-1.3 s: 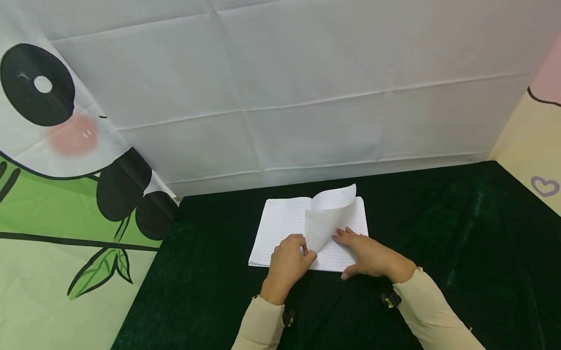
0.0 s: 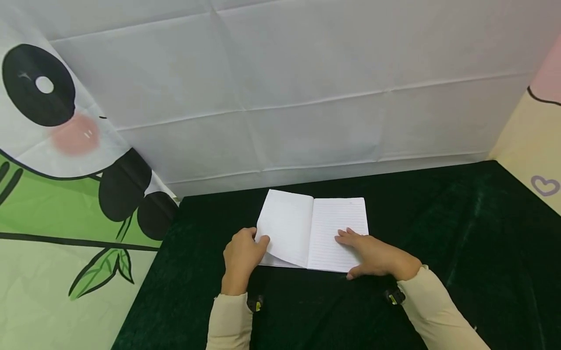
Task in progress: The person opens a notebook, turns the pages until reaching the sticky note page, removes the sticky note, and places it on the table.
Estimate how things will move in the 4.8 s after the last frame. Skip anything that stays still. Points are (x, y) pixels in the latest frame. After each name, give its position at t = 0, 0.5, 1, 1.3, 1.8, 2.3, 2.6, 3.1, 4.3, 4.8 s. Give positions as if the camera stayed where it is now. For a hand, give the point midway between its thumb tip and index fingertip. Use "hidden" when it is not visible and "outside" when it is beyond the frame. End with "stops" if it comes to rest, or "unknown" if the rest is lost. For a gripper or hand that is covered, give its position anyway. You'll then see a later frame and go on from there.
left hand: (253, 234) (253, 248) (255, 252) (255, 252) (253, 250) (253, 253) (265, 248) (321, 254) (315, 259) (313, 248)
right hand: (333, 256) (337, 252) (341, 250) (347, 250) (351, 250) (347, 245) (342, 241) (341, 236) (342, 213) (347, 229)

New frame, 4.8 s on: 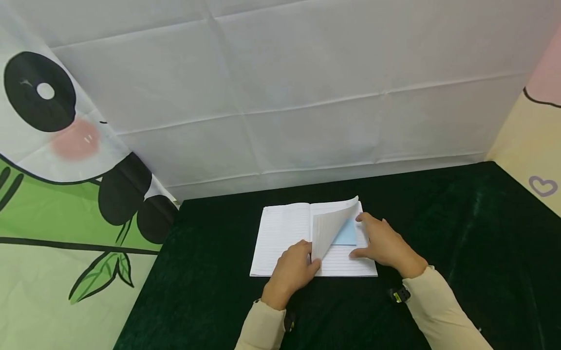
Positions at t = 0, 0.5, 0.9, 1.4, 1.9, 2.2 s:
left hand: (310, 254) (305, 256) (287, 249) (259, 243) (256, 247) (257, 250)

